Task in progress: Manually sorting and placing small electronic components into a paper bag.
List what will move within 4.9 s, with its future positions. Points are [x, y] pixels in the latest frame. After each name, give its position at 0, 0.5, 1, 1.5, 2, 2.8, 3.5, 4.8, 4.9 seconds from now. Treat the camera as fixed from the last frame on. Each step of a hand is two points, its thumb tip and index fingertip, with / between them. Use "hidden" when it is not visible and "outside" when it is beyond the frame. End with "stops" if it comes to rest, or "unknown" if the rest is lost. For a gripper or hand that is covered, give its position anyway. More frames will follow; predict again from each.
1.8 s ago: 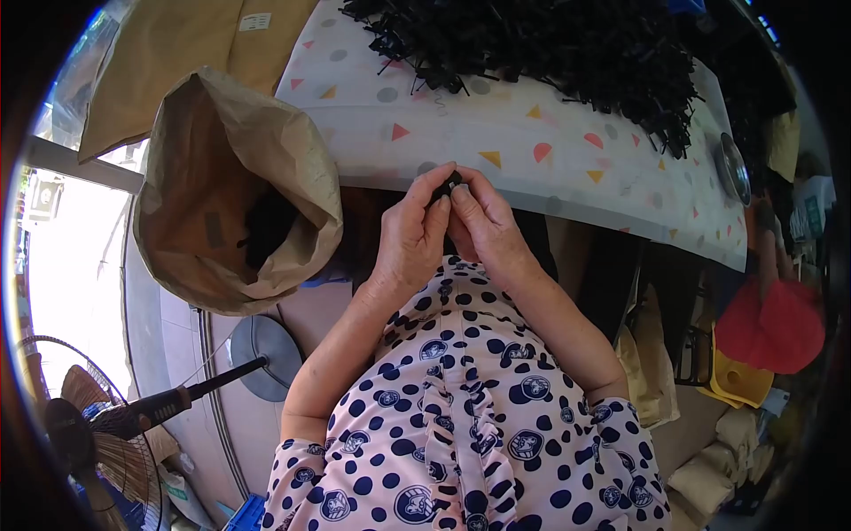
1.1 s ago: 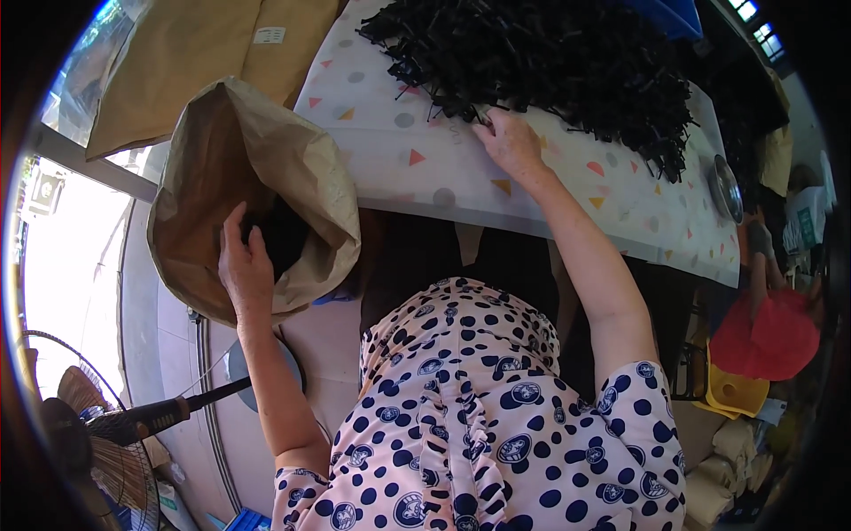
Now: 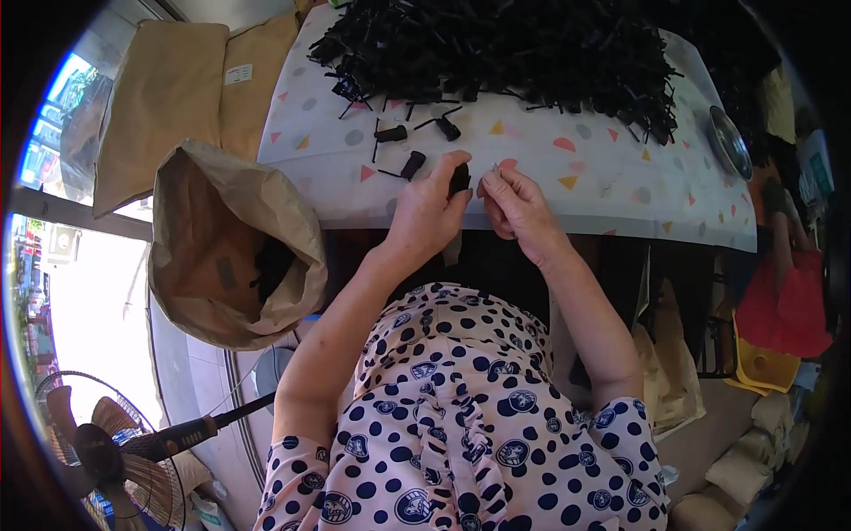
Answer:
small black plastic component: [459, 179] [431, 214] [412, 195] [456, 223] [450, 213] [374, 217] hidden hidden hidden
small black plastic component: [412, 165] [412, 165] [412, 165] [412, 165] [412, 165] [412, 165] [418, 212] [422, 231] [423, 231]
left hand: [465, 196]/[461, 160] [437, 228]/[434, 199] [426, 202]/[421, 180] [449, 215]/[470, 189] [451, 228]/[457, 195] [363, 229]/[362, 199] [389, 216]/[406, 193] [407, 243]/[411, 218] [407, 244]/[411, 218]
right hand: [486, 177]/[484, 199] [445, 218]/[443, 223] [443, 201]/[432, 200] [472, 205]/[462, 198] [468, 209]/[452, 200] [389, 211]/[383, 200] [432, 241]/[432, 232] [417, 233]/[410, 219] [419, 233]/[411, 220]

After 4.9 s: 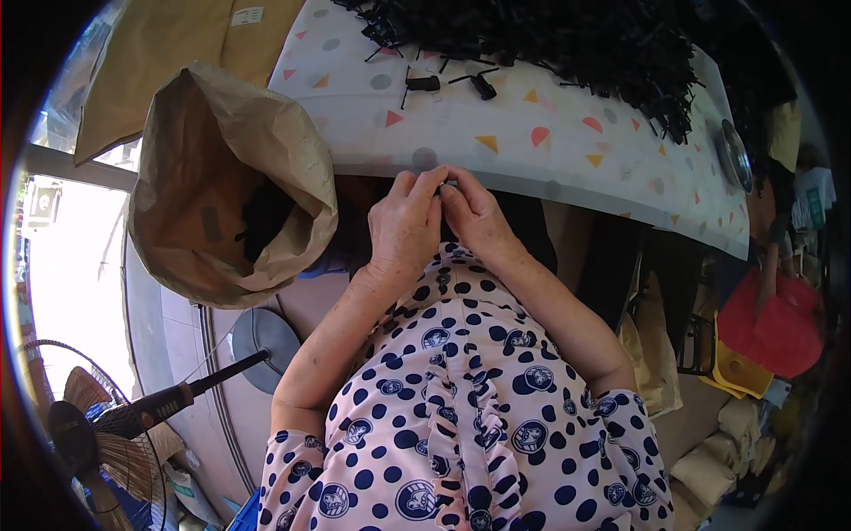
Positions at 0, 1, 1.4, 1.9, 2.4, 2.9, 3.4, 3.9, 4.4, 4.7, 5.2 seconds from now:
small black plastic component: [444, 189] [456, 201] [439, 193] [380, 178] hidden hidden hidden hidden hidden hidden hidden
small black plastic component: [483, 86] [483, 86] [483, 86] [483, 86] [481, 97] [480, 233] [484, 228] [469, 240] [464, 218] [450, 210] [482, 230]
left hand: [432, 198]/[441, 171] [468, 221]/[473, 178] [452, 211]/[451, 183] [382, 191]/[371, 166] [300, 184]/[290, 157] [456, 218]/[490, 202] [494, 248]/[492, 211] [468, 250]/[472, 224] [469, 228]/[469, 204] [448, 209]/[456, 177] [480, 246]/[498, 209]
right hand: [444, 189]/[434, 175] [476, 197]/[474, 205] [459, 200]/[452, 207] [395, 173]/[389, 172] [490, 115]/[499, 100] [491, 231]/[483, 206] [505, 236]/[501, 210] [485, 245]/[477, 243] [483, 223]/[472, 220] [489, 216]/[477, 206] [487, 232]/[475, 219]

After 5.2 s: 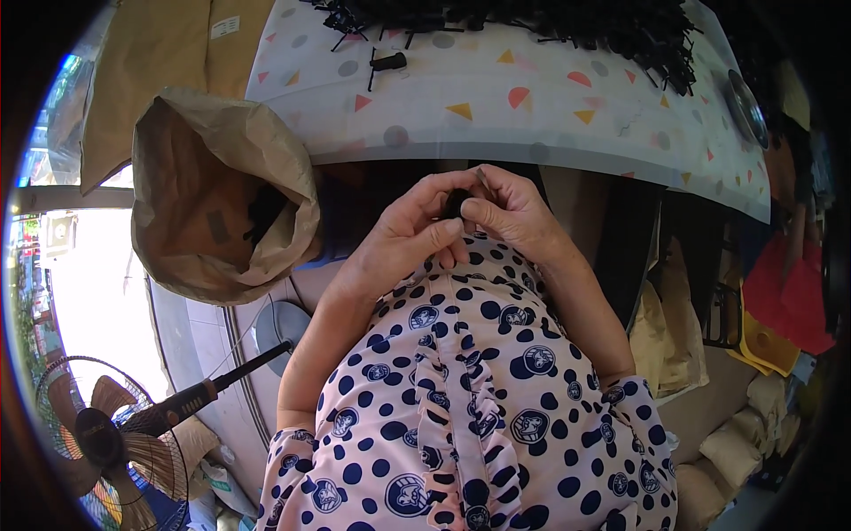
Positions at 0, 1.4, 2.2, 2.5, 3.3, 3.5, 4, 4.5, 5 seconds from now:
small black plastic component: [455, 204] [259, 206] hidden hidden hidden hidden hidden hidden hidden
small black plastic component: [388, 62] [388, 62] [384, 67] [388, 68] [418, 106] [413, 163] [428, 177] [420, 184] [419, 188]
left hand: [457, 221]/[474, 180] [274, 215]/[263, 188] outside outside [366, 143]/[386, 130] [385, 147]/[416, 147] [419, 191]/[429, 168] [419, 204]/[418, 169] [415, 195]/[421, 168]
right hand: [463, 205]/[453, 194] [379, 131]/[377, 105] [392, 75]/[405, 69] [395, 74]/[406, 67] [432, 116]/[425, 94] [444, 162]/[421, 144] [445, 184]/[435, 159] [428, 188]/[411, 178] [422, 183]/[409, 183]

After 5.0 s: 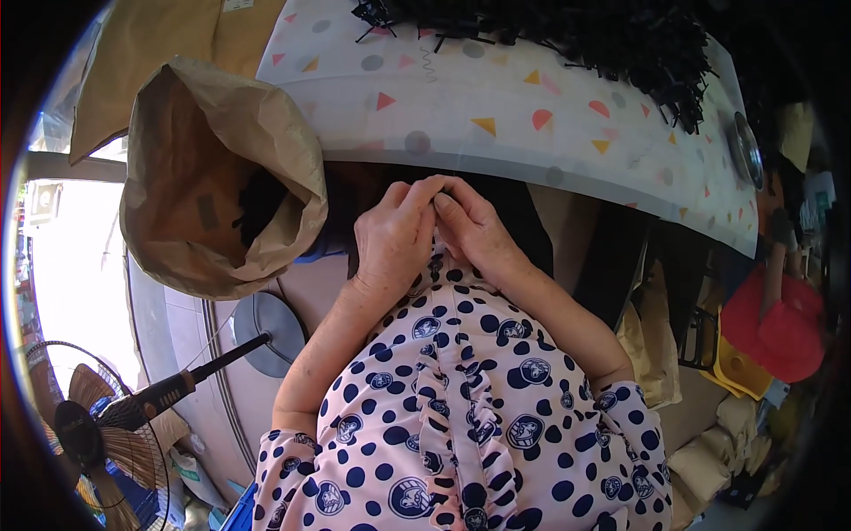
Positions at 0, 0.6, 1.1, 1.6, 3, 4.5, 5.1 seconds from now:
small black plastic component: [437, 199] [411, 193] [437, 210] [436, 209] [245, 204] hidden hidden
left hand: [430, 205]/[441, 179] [399, 192]/[406, 163] [426, 226]/[432, 186] [441, 224]/[438, 190] [252, 207]/[246, 189] [448, 224]/[457, 194] [446, 231]/[438, 204]
right hand: [439, 194]/[424, 192] [452, 203]/[449, 188] [437, 210]/[437, 211] [456, 212]/[444, 218] [479, 48]/[488, 41] [473, 224]/[459, 195] [454, 223]/[449, 224]

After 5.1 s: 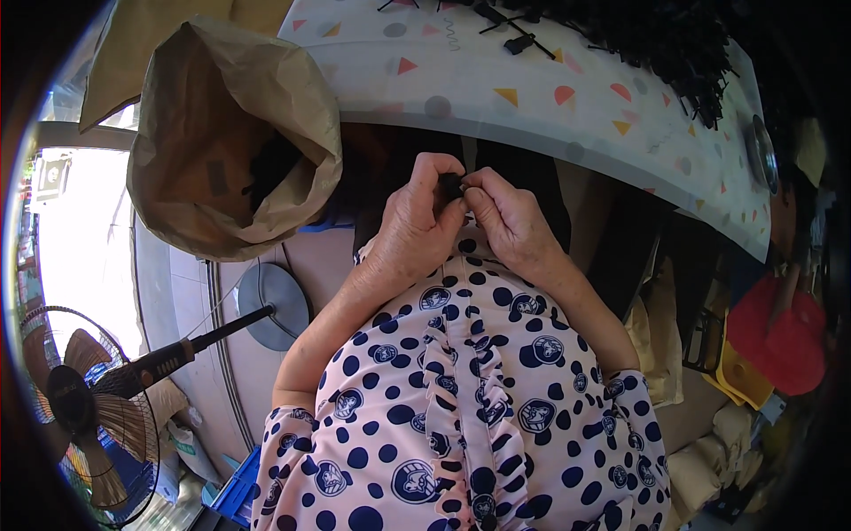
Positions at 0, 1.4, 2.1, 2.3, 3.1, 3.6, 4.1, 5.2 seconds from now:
small black plastic component: [449, 186] [467, 196] [454, 172] [453, 169] hidden hidden hidden hidden
small black plastic component: [519, 44] [519, 44] [519, 44] [519, 44] [515, 45] [517, 42] [493, 18] [480, 19]
left hand: [460, 202]/[454, 173] [471, 209]/[487, 172] [453, 189]/[458, 150] [446, 183]/[455, 144] [417, 111]/[408, 56] [493, 98]/[479, 45] [489, 98]/[501, 45] [475, 77]/[479, 44]
right hand: [470, 192]/[465, 194] [476, 192]/[466, 181] [467, 173]/[446, 161] [459, 168]/[441, 155] [549, 68]/[555, 72] [540, 88]/[551, 88] [520, 75]/[529, 93] [487, 57]/[473, 55]

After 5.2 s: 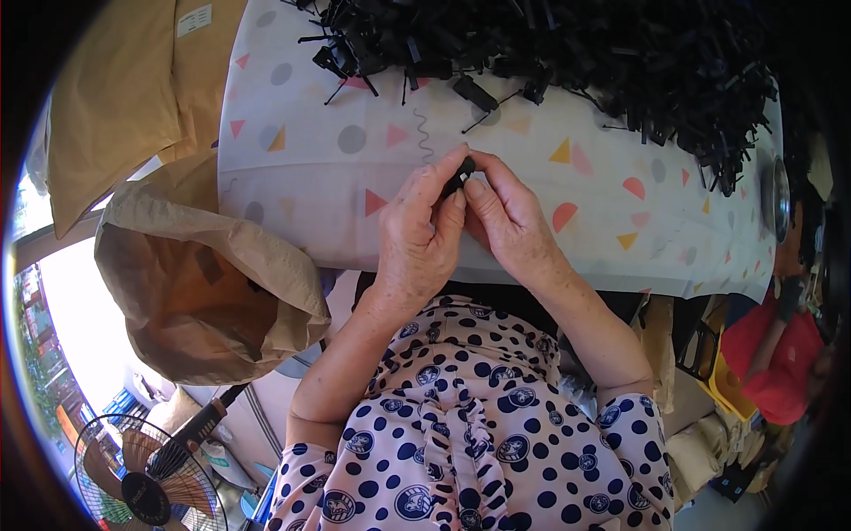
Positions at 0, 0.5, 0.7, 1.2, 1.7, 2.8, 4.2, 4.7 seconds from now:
small black plastic component: [459, 177] [431, 157] [443, 166] [464, 198] [440, 185] [445, 250] hidden [395, 246]
small black plastic component: [475, 93] [475, 93] [475, 93] [475, 93] [475, 93] [465, 160] [446, 179] [420, 171]
left hand: [458, 196]/[463, 152] [428, 169]/[422, 126] [418, 169]/[423, 129] [466, 216]/[470, 160] [454, 202]/[447, 167] [458, 169]/[463, 143] [444, 178]/[450, 147] [410, 174]/[410, 130]
right hand: [472, 176]/[455, 155] [471, 175]/[460, 153] [478, 174]/[470, 161] [469, 193]/[468, 194] [459, 187]/[456, 196] [491, 193]/[486, 179] [462, 168]/[446, 153] [480, 161]/[467, 156]

